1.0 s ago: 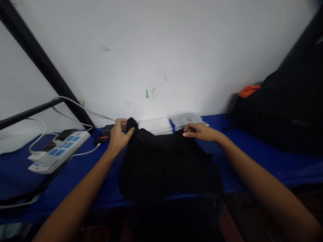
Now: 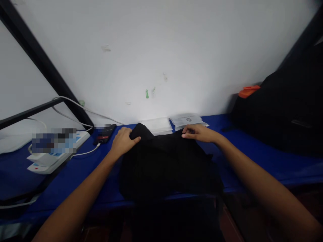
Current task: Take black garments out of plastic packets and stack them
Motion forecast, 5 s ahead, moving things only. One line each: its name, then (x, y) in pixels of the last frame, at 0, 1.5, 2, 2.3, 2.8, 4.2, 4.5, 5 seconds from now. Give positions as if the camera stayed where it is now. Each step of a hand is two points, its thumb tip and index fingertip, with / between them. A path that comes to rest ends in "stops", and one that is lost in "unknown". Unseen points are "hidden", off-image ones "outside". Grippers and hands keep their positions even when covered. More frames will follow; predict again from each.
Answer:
black garment: (159, 143) (164, 149) (164, 149) (164, 148) (164, 147) (168, 154) (164, 155) hidden
white plastic packet: (156, 125) (156, 125) (156, 125) (155, 126) (167, 131) (163, 141) stops
left hand: (140, 137)/(135, 134) (142, 134)/(143, 134) (140, 133)/(145, 131) (140, 133)/(145, 132) (151, 141)/(158, 137) (160, 163)/(178, 143) (165, 167)/(173, 143) (155, 150)/(159, 148)
right hand: (183, 137)/(184, 135) (176, 159)/(161, 148) (180, 155)/(159, 147) (180, 153)/(158, 147) (178, 150)/(158, 144) (169, 155)/(162, 150) (163, 157)/(163, 151) (167, 148)/(163, 141)

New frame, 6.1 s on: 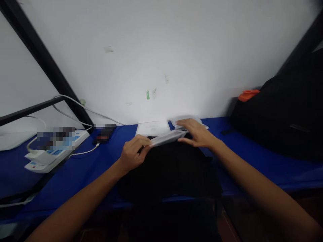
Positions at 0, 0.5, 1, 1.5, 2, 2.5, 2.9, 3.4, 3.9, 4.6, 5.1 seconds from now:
white plastic packet: (168, 138) (183, 109) (187, 117) stops
black garment: (166, 165) (166, 165) (166, 165) (168, 161) (166, 160) (166, 160) (165, 160) (164, 152) (164, 154) (159, 145) (161, 145)
left hand: (151, 145)/(152, 146) (164, 191)/(164, 168) (157, 179)/(160, 175) (145, 156)/(151, 149) (149, 149)/(150, 140) (138, 139)/(141, 148) (137, 152)/(134, 144) (137, 138)/(132, 136) (137, 158)/(132, 151) (133, 128)/(127, 119) (147, 139)/(142, 133)
right hand: (179, 140)/(174, 126) (194, 121)/(187, 108) (175, 143)/(175, 142) (195, 153)/(192, 152) (184, 136)/(182, 134) (197, 136)/(196, 137) (190, 152)/(190, 148) (188, 139)/(189, 138) (191, 149)/(185, 136) (184, 136)/(184, 139) (183, 138)/(182, 139)

